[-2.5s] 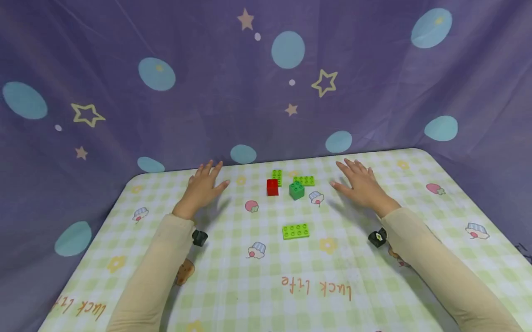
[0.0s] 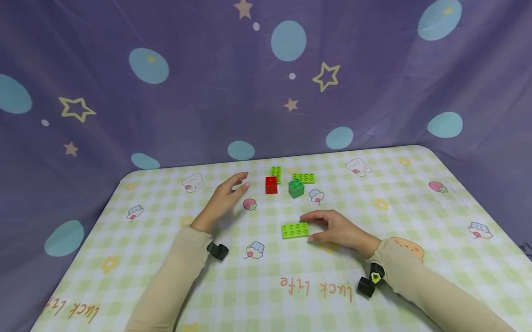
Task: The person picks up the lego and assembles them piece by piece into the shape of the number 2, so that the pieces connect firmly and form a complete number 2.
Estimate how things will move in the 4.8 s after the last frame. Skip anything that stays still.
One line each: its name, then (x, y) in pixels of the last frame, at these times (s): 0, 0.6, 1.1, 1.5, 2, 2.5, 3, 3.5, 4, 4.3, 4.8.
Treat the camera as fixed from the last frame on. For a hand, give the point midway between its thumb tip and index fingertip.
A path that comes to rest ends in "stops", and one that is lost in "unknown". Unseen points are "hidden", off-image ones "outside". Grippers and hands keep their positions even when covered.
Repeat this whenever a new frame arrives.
red square lego brick: (271, 185) (271, 185) (271, 185) (271, 185) (271, 185) (272, 186) (272, 186) (270, 184) (268, 187) (272, 193) (278, 206)
left hand: (242, 178) (242, 178) (255, 178) (259, 179) (262, 180) (264, 183) (265, 184) (262, 182) (259, 185) (263, 191) (269, 204)

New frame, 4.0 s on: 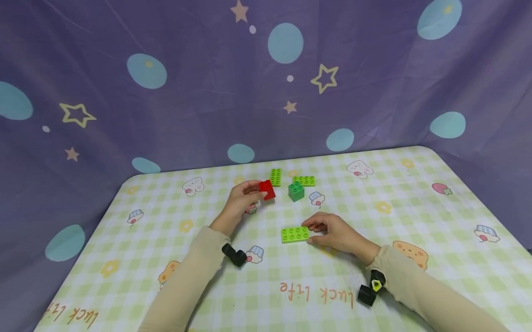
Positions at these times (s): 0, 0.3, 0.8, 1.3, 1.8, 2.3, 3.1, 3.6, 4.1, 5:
red square lego brick: (267, 190) (271, 196) (277, 209) (283, 221) (285, 226) (287, 228) stops
left hand: (259, 188) (262, 194) (268, 208) (275, 220) (276, 225) (279, 226) stops

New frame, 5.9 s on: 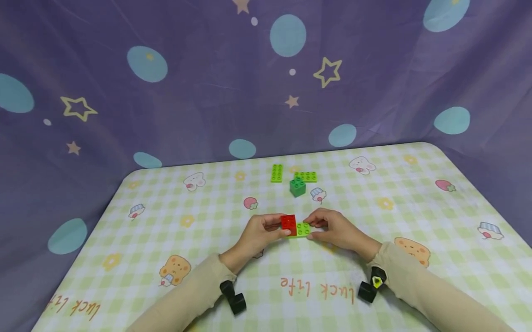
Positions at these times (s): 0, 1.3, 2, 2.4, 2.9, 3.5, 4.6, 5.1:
right hand: (300, 230) (299, 230) (299, 230) (299, 230) (299, 227) (307, 201) (305, 174) (304, 176)

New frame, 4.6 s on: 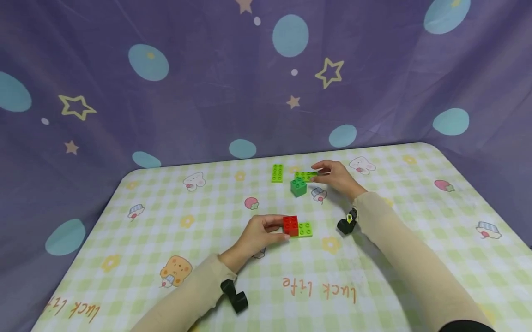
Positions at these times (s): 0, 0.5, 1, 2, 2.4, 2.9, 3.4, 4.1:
lime green flat lego plate: (306, 176) (306, 177) (306, 176) (307, 176) (307, 175) (309, 172) (309, 170) (300, 194)
right hand: (306, 174) (305, 176) (304, 177) (304, 177) (304, 175) (306, 173) (307, 171) (297, 192)

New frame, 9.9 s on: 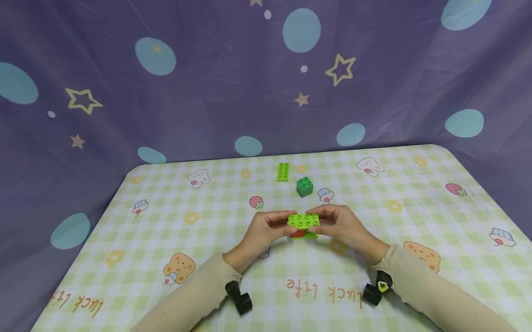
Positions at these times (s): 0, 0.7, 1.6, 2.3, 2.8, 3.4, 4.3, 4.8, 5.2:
right hand: (301, 222) (302, 222) (301, 221) (301, 221) (301, 220) (302, 220) (309, 211) (304, 184) (298, 182)

